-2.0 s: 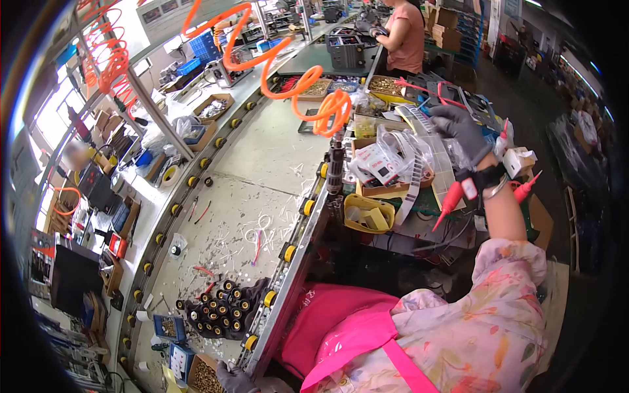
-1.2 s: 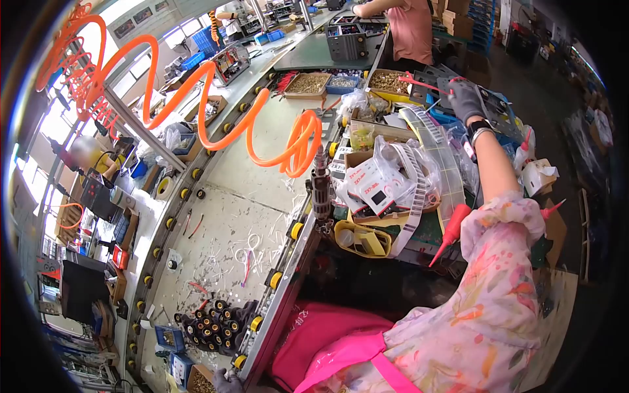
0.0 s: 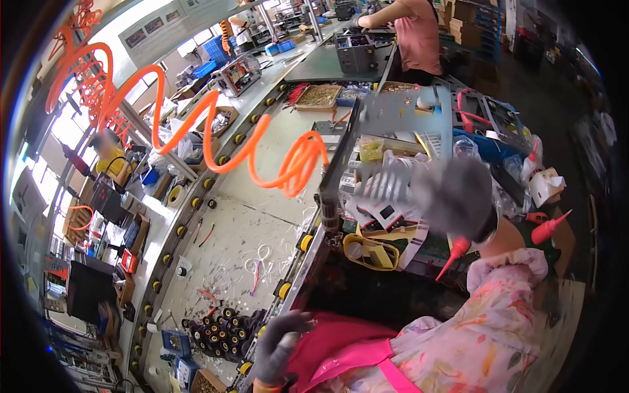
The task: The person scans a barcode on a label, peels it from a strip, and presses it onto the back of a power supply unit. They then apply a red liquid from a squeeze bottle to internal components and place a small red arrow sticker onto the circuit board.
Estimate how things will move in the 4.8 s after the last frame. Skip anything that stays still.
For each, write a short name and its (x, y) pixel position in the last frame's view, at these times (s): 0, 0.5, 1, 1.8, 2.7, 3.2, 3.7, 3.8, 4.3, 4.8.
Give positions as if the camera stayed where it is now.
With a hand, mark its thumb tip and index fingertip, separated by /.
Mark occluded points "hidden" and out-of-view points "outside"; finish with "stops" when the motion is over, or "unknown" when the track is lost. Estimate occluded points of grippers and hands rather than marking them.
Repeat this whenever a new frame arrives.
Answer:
gray plastic panel with vent slots: (393, 152) (270, 299) (208, 292) stops
dark gray panel with window and holes: hidden hidden hidden hidden hidden hidden (253, 232) (245, 236) (219, 236) (219, 236)
left hand: (296, 340)/(292, 312) (247, 332)/(249, 310) (196, 326)/(195, 325) (216, 364)/(216, 361) (230, 360)/(229, 357) (230, 360)/(231, 356) (225, 364)/(227, 358) (216, 374)/(219, 368) (217, 348)/(217, 344) (228, 337)/(227, 333)
right hand: (422, 196)/(417, 188) (427, 118)/(420, 110) (455, 111)/(453, 97) (472, 108)/(470, 95) (467, 102)/(468, 93) (502, 69)/(498, 66) (240, 238)/(245, 239) (232, 236)/(238, 235) (225, 308)/(214, 304) (222, 331)/(212, 323)

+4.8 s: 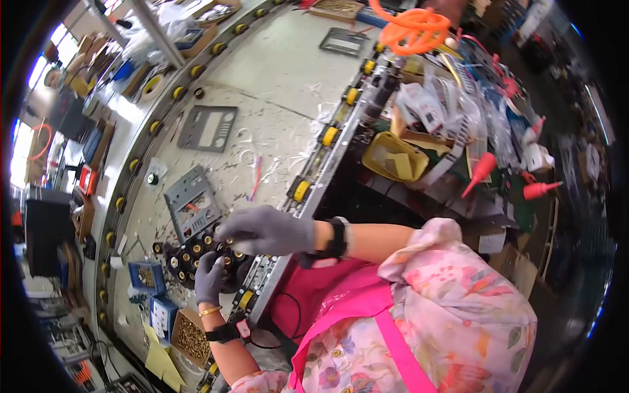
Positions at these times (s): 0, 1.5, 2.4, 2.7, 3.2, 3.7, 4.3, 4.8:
white barcode label strip: (460, 142) (451, 144) (291, 251) (277, 263) (251, 267) (233, 304) (250, 286) (261, 275)
black handheld barcode scanner: hidden hidden hidden hidden (519, 147) (524, 143) (292, 276) (318, 282)
left hand: (220, 260)/(217, 254) (241, 277)/(234, 267) (294, 253)/(304, 237) (295, 287)/(305, 264) (263, 301)/(243, 278) (264, 313)/(230, 286) (306, 305)/(254, 287) (282, 282)/(245, 261)
right hand: (239, 247)/(222, 237) (447, 82)/(449, 67) (276, 236)/(250, 196) (237, 209)/(227, 171) (509, 158)/(512, 154) (534, 142)/(531, 136) (310, 293)/(289, 278) (337, 295)/(314, 280)

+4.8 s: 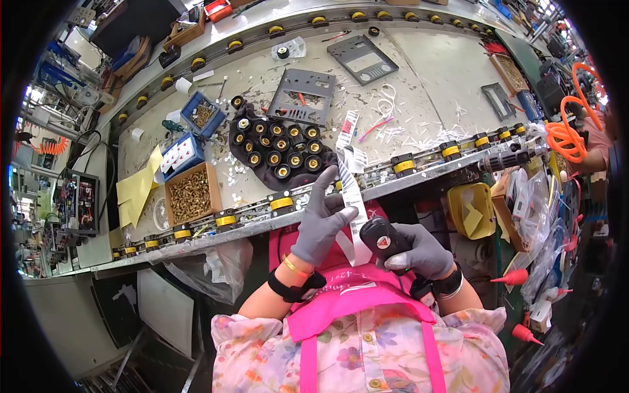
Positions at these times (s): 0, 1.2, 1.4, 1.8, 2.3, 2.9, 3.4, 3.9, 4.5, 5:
white barcode label strip: (352, 192) (353, 189) (352, 193) (355, 195) (242, 193) (176, 236) (211, 218) (249, 202) (275, 192) (283, 193)
black handheld barcode scanner: (383, 239) (445, 180) (446, 189) (448, 196) (435, 137) (343, 146) (366, 128) (390, 128) (369, 160) (373, 173)
left hand: (352, 214)/(335, 171) (358, 202)/(348, 152) (354, 203)/(343, 153) (356, 204)/(345, 156) (240, 186)/(218, 126) (173, 235)/(144, 188) (211, 217)/(181, 170) (251, 204)/(225, 152) (278, 202)/(258, 149) (287, 204)/(266, 150)
right hand: (392, 261)/(379, 235) (384, 214)/(443, 128) (377, 224)/(451, 126) (378, 223)/(455, 130) (400, 154)/(430, 92) (291, 173)/(335, 92) (333, 147)/(367, 86) (341, 154)/(389, 75) (284, 205)/(374, 70) (292, 217)/(378, 88)

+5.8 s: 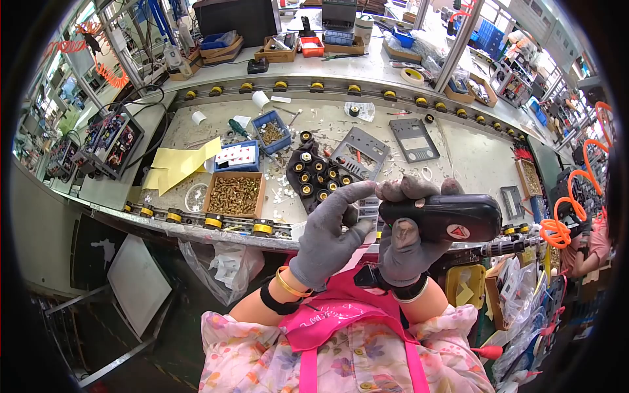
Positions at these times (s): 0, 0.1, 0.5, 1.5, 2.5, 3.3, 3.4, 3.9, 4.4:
black handheld barcode scanner: (442, 218) (442, 218) (443, 218) (444, 215) (440, 214) (449, 234) (442, 214) (438, 223) (431, 211)
right hand: (398, 231)/(450, 181) (395, 233)/(450, 180) (399, 230)/(451, 181) (398, 226)/(453, 177) (398, 220)/(448, 176) (401, 233)/(444, 182) (402, 225)/(442, 178) (390, 230)/(445, 186) (390, 220)/(432, 175)

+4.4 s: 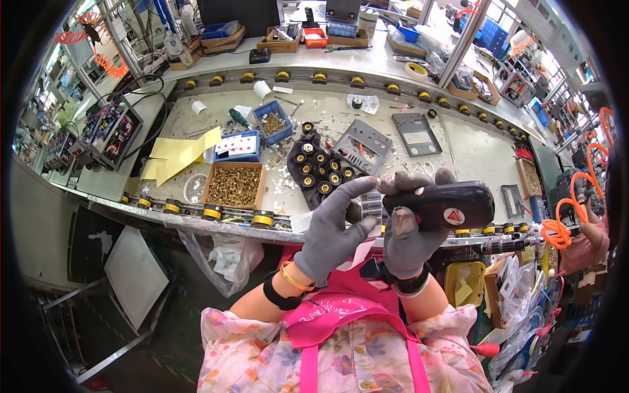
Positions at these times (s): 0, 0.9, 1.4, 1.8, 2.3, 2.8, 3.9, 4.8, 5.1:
white barcode label strip: (372, 212) (366, 222) (354, 235) (341, 239) (342, 238) (344, 235) (333, 231) (323, 219) (328, 222)
black handheld barcode scanner: (440, 205) (441, 224) (419, 246) (396, 257) (414, 250) (406, 248) (436, 245) (438, 227) (428, 229)
left hand: (371, 221)/(369, 182) (367, 218)/(369, 189) (355, 234)/(352, 197) (343, 237)/(338, 201) (342, 244)/(341, 208) (345, 237)/(344, 203) (325, 220)/(324, 190) (317, 220)/(308, 174) (322, 222)/(313, 176)
right hand: (400, 213)/(442, 169) (390, 230)/(442, 185) (366, 255)/(423, 198) (337, 265)/(400, 203) (353, 258)/(421, 196) (348, 253)/(408, 199) (386, 252)/(450, 193) (389, 237)/(440, 177) (374, 241)/(429, 177)

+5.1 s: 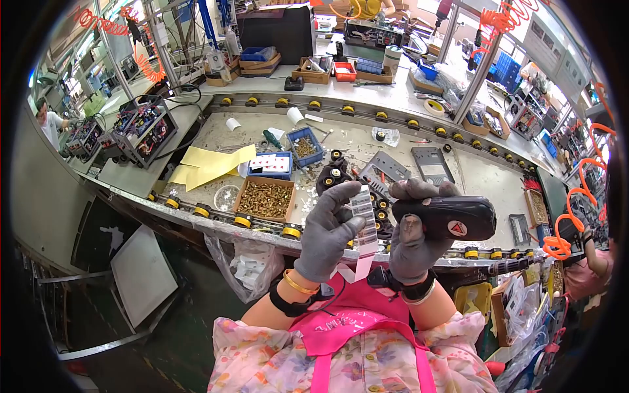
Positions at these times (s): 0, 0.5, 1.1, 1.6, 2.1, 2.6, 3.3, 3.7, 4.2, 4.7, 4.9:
white barcode label strip: (366, 223) (372, 231) (374, 232) (375, 233) (377, 233) (379, 231) (386, 242) (390, 250) (355, 237) (297, 150) (277, 123)
black handheld barcode scanner: (446, 217) (433, 224) (433, 222) (430, 224) (434, 223) (437, 217) (444, 222) (462, 230) (488, 217) (399, 97) (340, 50)
left hand: (361, 223)/(357, 185) (368, 229)/(367, 194) (369, 230)/(367, 196) (370, 229)/(369, 196) (372, 231)/(372, 198) (375, 232)/(375, 198) (383, 236)/(382, 203) (385, 243)/(386, 207) (351, 226)/(346, 181) (290, 141)/(283, 104) (273, 119)/(270, 92)
right hand: (410, 223)/(446, 183) (390, 232)/(432, 189) (394, 228)/(434, 188) (391, 235)/(429, 191) (394, 229)/(434, 189) (398, 225)/(436, 186) (401, 230)/(436, 189) (421, 241)/(456, 196) (450, 227)/(481, 163) (370, 101)/(393, 75) (314, 53)/(343, 40)

